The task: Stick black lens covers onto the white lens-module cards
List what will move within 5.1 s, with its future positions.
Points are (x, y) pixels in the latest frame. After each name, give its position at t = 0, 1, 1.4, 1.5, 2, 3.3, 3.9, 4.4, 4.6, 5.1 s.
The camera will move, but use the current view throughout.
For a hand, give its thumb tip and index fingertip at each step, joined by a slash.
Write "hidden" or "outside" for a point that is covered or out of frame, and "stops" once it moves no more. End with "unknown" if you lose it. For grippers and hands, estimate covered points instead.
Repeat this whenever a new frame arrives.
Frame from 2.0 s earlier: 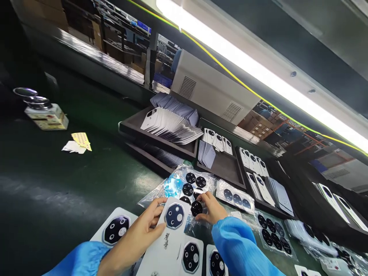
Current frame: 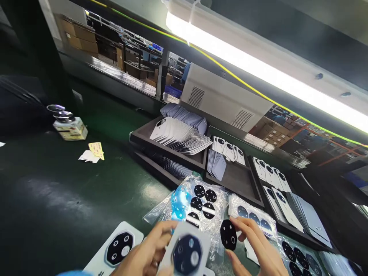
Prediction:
white phone back panel with camera module: (184, 259) (175, 274) (174, 275) (174, 274) (175, 275) outside outside outside outside outside
black octagonal lens cover: (228, 235) (186, 240) (185, 240) (185, 240) (185, 240) (184, 239) (185, 240) (184, 241) (184, 240) (185, 238)
left hand: (173, 255)/(175, 214) (182, 245)/(184, 218) (185, 244)/(185, 218) (184, 244)/(184, 217) (181, 235)/(183, 219) (182, 236)/(179, 217) (181, 235)/(179, 219) (183, 236)/(179, 221) (184, 234)/(179, 221) (184, 234)/(178, 218)
right hand: (230, 249)/(226, 222) (190, 254)/(185, 235) (190, 252)/(184, 237) (191, 251)/(184, 237) (191, 251)/(184, 240) (190, 256)/(189, 236) (194, 255)/(191, 237) (190, 254)/(190, 237) (191, 252)/(190, 235) (190, 248)/(190, 230)

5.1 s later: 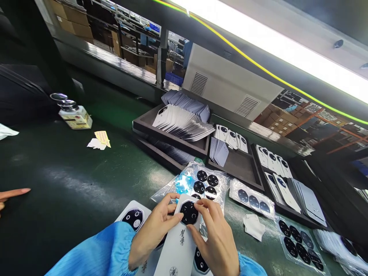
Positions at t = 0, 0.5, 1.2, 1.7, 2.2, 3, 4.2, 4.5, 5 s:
white phone back panel with camera module: (181, 242) (181, 241) (182, 242) (181, 242) (181, 242) (179, 246) (178, 246) stops
left hand: (188, 209)/(183, 196) (189, 210)/(183, 197) (188, 211)/(182, 197) (187, 210)/(183, 197) (187, 209)/(184, 200) (185, 207)/(181, 203) stops
right hand: (194, 221)/(194, 206) (196, 222)/(194, 207) (194, 223)/(190, 208) (197, 223)/(193, 207) (195, 223)/(192, 206) (194, 226)/(190, 209) (194, 213)/(191, 215) (191, 214)/(200, 224) (194, 212)/(200, 225)

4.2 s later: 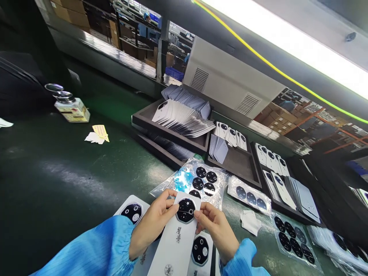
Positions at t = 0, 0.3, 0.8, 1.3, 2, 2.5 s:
right hand: (193, 209)/(190, 210) (190, 210)/(199, 219) (193, 207)/(199, 220) (191, 209)/(198, 222) (190, 208)/(193, 220) (190, 208)/(194, 220)

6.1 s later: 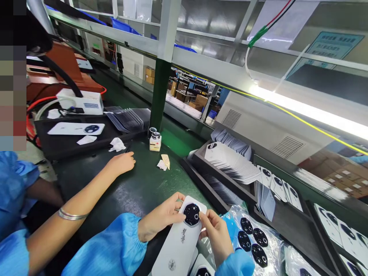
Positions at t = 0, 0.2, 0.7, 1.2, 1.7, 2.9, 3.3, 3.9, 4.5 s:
white phone back panel with camera module: (181, 240) (186, 243) (190, 248) (191, 252) (194, 251) (193, 249) (167, 219) (124, 163) (124, 163)
black octagonal lens cover: (191, 214) (196, 216) (200, 220) (201, 221) (202, 223) (211, 226) (226, 254) (245, 262) outside
left hand: (189, 217)/(187, 205) (193, 220)/(190, 206) (198, 227)/(197, 211) (203, 227)/(198, 212) (203, 224)/(197, 212) (200, 216)/(202, 208) (138, 271)/outside unknown
right hand: (198, 210)/(199, 221) (202, 213)/(204, 205) (200, 230)/(201, 212) (200, 231)/(203, 214) (201, 231)/(205, 217) (215, 232)/(211, 216) (229, 257)/(226, 242) (245, 268)/(243, 252) outside

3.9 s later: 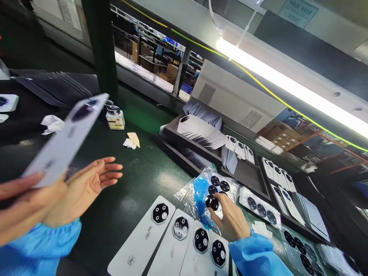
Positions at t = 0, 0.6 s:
black octagonal lens cover: (212, 202) (203, 231)
right hand: (211, 206)/(210, 196) (206, 236)/(204, 216)

